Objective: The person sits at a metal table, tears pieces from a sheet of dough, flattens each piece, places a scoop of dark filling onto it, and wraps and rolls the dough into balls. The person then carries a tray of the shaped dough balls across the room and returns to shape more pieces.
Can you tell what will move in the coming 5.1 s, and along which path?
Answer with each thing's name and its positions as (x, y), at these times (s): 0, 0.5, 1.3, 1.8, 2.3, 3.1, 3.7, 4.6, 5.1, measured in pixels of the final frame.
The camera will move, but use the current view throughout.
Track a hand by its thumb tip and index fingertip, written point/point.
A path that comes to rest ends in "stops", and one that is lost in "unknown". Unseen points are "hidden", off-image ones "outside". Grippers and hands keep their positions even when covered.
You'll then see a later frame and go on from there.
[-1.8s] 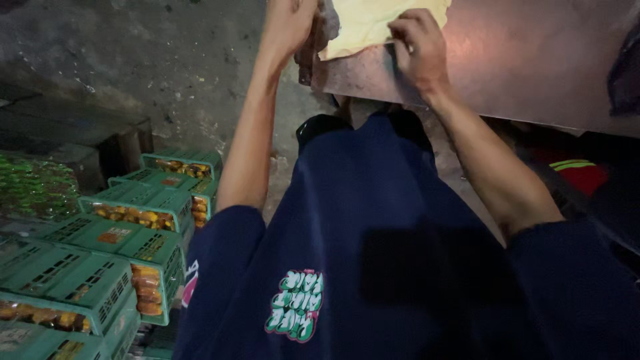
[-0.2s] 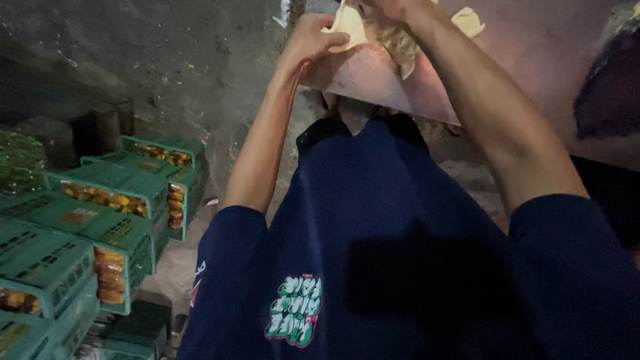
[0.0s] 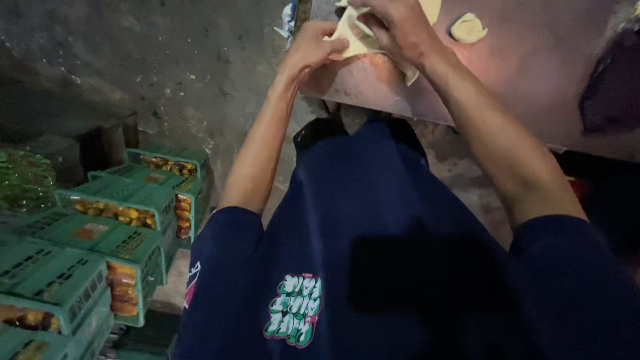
pale yellow dough sheet: (375, 30) (374, 33) (390, 29) (388, 34) (387, 29) (393, 46) (384, 49) (385, 49) (394, 71)
curled dough piece: hidden (290, 106) (415, 58) (552, 46) (552, 46) (552, 46) hidden hidden hidden
left hand: (357, 38)/(362, 34) (286, 116)/(296, 108) (395, 75)/(383, 47) (359, 56)/(366, 46) (338, 80)/(344, 66) (364, 83)/(374, 74) (351, 99)/(360, 93) (377, 77)/(383, 65) unknown
right hand: (355, 20)/(350, 9) (364, 41)/(357, 28) (421, 62)/(419, 48) (478, 54)/(479, 38) unknown

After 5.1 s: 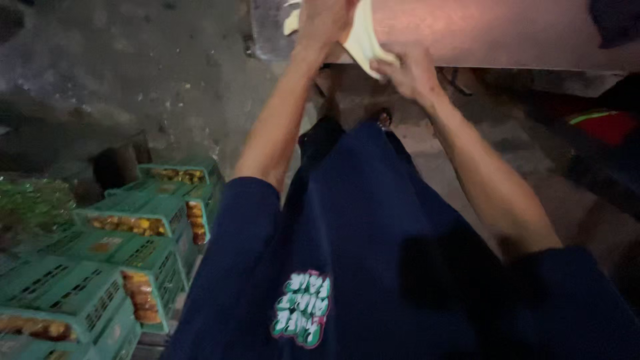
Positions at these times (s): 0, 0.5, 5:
pale yellow dough sheet: (352, 25) (336, 9) outside
small oblong dough piece: (378, 64) (515, 33) (503, 33)
right hand: (372, 59)/(374, 50) (500, 40)/outside outside

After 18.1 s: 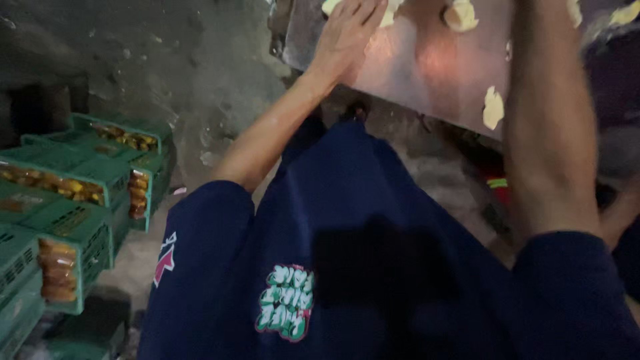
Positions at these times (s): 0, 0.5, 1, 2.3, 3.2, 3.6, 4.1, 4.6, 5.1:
pale yellow dough sheet: hidden (362, 3) (360, 10) (333, 34) (322, 14) (378, 40) (454, 55) (400, 40) (507, 36)
scoop of dark purple filling: hidden hidden hidden hidden hidden hidden hidden (591, 145) (570, 149)

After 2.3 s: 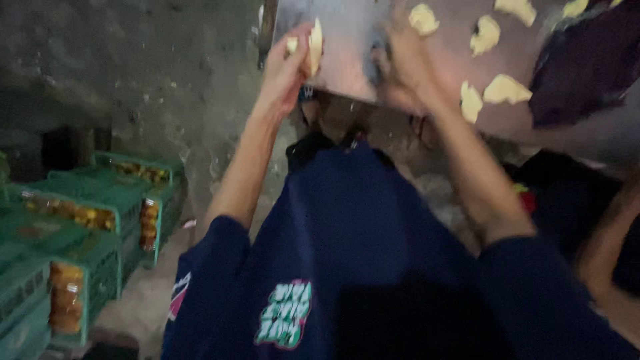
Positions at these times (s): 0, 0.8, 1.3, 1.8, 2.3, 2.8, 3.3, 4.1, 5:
pale yellow dough sheet: (311, 48) (302, 34) (353, 51) (422, 57) (372, 49) (468, 35) (498, 39) (435, 74) (436, 68)
scoop of dark purple filling: hidden hidden hidden hidden (577, 132) (556, 136) (503, 52) hidden hidden
left hand: (302, 39)/(310, 28) outside/(305, 31) (350, 32)/(357, 34) (440, 25)/(423, 56) (392, 11)/(378, 45) (477, 37)/(477, 38) (496, 49)/(510, 31) (437, 63)/(448, 45) (399, 64)/(417, 35)
right hand: (380, 38)/(374, 14) (367, 17)/outside (543, 123)/(563, 116) (563, 131)/(574, 120) (582, 118)/(597, 117) (568, 121)/(562, 116) (510, 64)/(528, 44) (437, 67)/(445, 52) (437, 71)/(444, 64)

